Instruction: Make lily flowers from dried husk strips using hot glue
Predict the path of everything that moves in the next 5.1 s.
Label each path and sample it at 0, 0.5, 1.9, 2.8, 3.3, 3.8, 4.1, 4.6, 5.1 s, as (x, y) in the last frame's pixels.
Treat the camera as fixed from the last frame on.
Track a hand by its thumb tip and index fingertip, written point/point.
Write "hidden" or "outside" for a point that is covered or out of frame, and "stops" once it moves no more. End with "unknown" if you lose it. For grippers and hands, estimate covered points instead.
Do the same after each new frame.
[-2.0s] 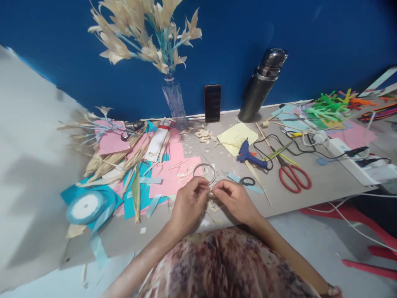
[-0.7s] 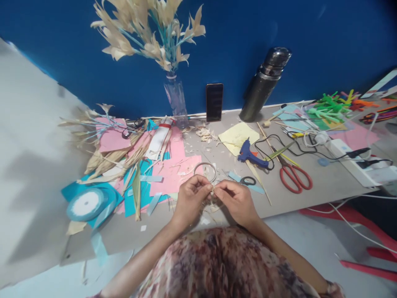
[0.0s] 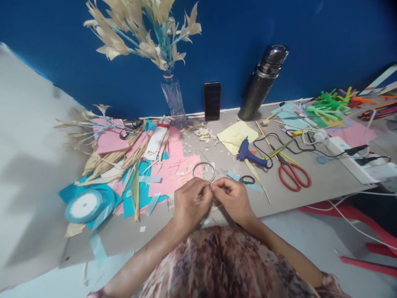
small husk piece on thin wire: (211, 185) (210, 187) (209, 183) (206, 187) (206, 189) (205, 186) (203, 183) (210, 186) (212, 188)
left hand: (207, 187)/(213, 190) (208, 186)/(209, 187) (206, 183)/(207, 188) (209, 184)/(204, 189) (207, 183)/(200, 187) (206, 181)/(202, 185) (203, 178)/(200, 182) (212, 189)/(213, 181) (207, 189)/(211, 195)
right hand: (212, 187)/(212, 191) (213, 188)/(211, 191) (211, 184)/(207, 192) (207, 187)/(205, 197) (205, 195)/(206, 200) (206, 189)/(207, 198) (208, 189)/(206, 194) (216, 184)/(212, 186) (219, 187)/(215, 191)

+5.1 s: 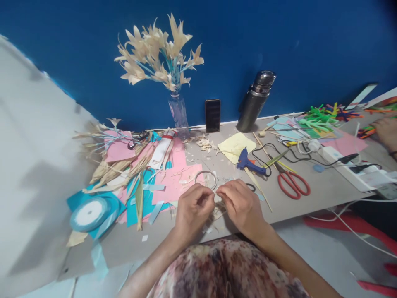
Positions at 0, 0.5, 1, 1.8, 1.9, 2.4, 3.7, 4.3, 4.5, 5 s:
small husk piece on thin wire: (215, 193) (216, 194) (210, 192) (223, 185) (221, 183) (213, 181) (222, 221) (211, 185) (208, 180) (207, 173)
left hand: (210, 195)/(213, 200) (211, 196)/(217, 191) (196, 192)/(203, 191) (186, 181)/(193, 173) (190, 177)/(196, 166) (210, 179)/(214, 182) (223, 226)/(221, 224) (213, 180)/(210, 184) (209, 175)/(206, 180) (208, 168)/(205, 175)
right hand: (221, 191)/(218, 196) (221, 191)/(220, 197) (220, 190)/(219, 198) (229, 177)/(226, 183) (227, 177)/(226, 183) (216, 181)/(216, 186) (221, 225)/(226, 238) (210, 190)/(215, 192) (208, 183)/(209, 190) (206, 177)/(207, 185)

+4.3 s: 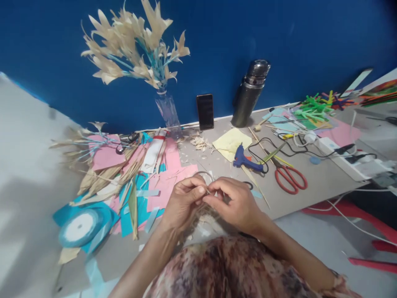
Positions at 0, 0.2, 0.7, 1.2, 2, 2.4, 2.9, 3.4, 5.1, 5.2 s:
small husk piece on thin wire: (207, 192) (204, 186) (203, 177) (200, 176) (205, 183) (202, 185) (205, 181) (208, 197) hidden hidden
left hand: (209, 188)/(205, 191) (204, 182)/(202, 186) (203, 172)/(201, 179) (200, 171)/(195, 178) (206, 183)/(204, 185) (204, 185)/(198, 187) (205, 181)/(206, 181) (213, 199)/(205, 199) unknown
right hand: (207, 196)/(211, 198) (204, 189)/(206, 196) (202, 182)/(203, 190) (204, 175)/(204, 185) (205, 187)/(205, 196) (204, 186)/(207, 194) (206, 184)/(206, 196) (212, 200)/(210, 206) (233, 132)/(229, 129) (244, 138)/(239, 135)

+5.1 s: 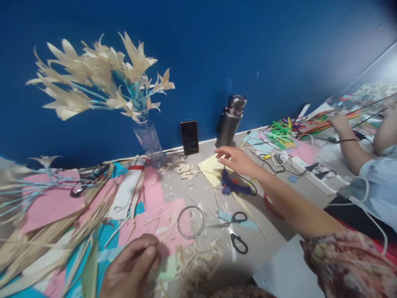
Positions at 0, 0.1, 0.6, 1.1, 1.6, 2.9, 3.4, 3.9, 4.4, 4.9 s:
right hand: (222, 161)/(217, 158) (234, 169)/(229, 165) (266, 231)/(263, 232) (267, 233)/(265, 236) (268, 235)/(266, 237) (267, 235)/(265, 238) (239, 210)/(236, 214) (204, 194)/(205, 197) (191, 221)/(194, 218) (191, 218)/(194, 219)

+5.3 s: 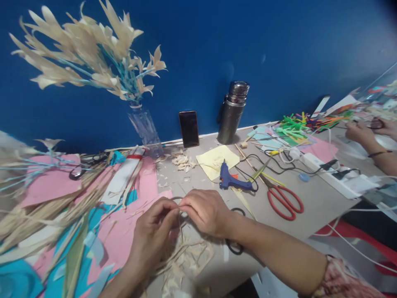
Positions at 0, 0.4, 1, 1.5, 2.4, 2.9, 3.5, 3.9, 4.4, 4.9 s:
left hand: (178, 209)/(177, 216) (169, 203)/(168, 208) (166, 200)/(163, 204) (163, 201)/(157, 202) (164, 198)/(159, 203) (164, 198)/(159, 203) (161, 197)/(155, 202) (158, 197)/(153, 202) (153, 196)/(147, 200) (156, 198)/(150, 206)
right hand: (181, 207)/(180, 210) (197, 191)/(197, 192) (199, 197)/(194, 196) (187, 205)/(186, 211) (193, 197)/(196, 198) (188, 197)/(190, 203) (187, 203)/(185, 207) (179, 232)/(181, 230) (180, 221)/(173, 215) (182, 222)/(183, 219)

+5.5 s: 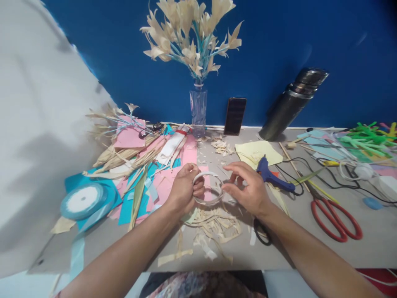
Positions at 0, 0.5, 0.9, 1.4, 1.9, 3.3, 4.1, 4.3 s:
thin white tape roll: (208, 188) (204, 183) (200, 178) (205, 181) (203, 182) (228, 162) (223, 168) (224, 166)
left hand: (207, 166)/(195, 174) (202, 164)/(190, 171) (197, 160)/(184, 170) (201, 162)/(189, 173) (196, 157)/(185, 169) (217, 194)/(220, 198) (205, 182)/(205, 183) (208, 188)/(208, 193)
right hand: (222, 183)/(223, 174) (225, 181)/(231, 192) (214, 198)/(216, 201) (209, 197)/(211, 199) (212, 192)/(225, 205) (238, 161)/(236, 163) (230, 166)/(232, 174) (231, 164)/(231, 172)

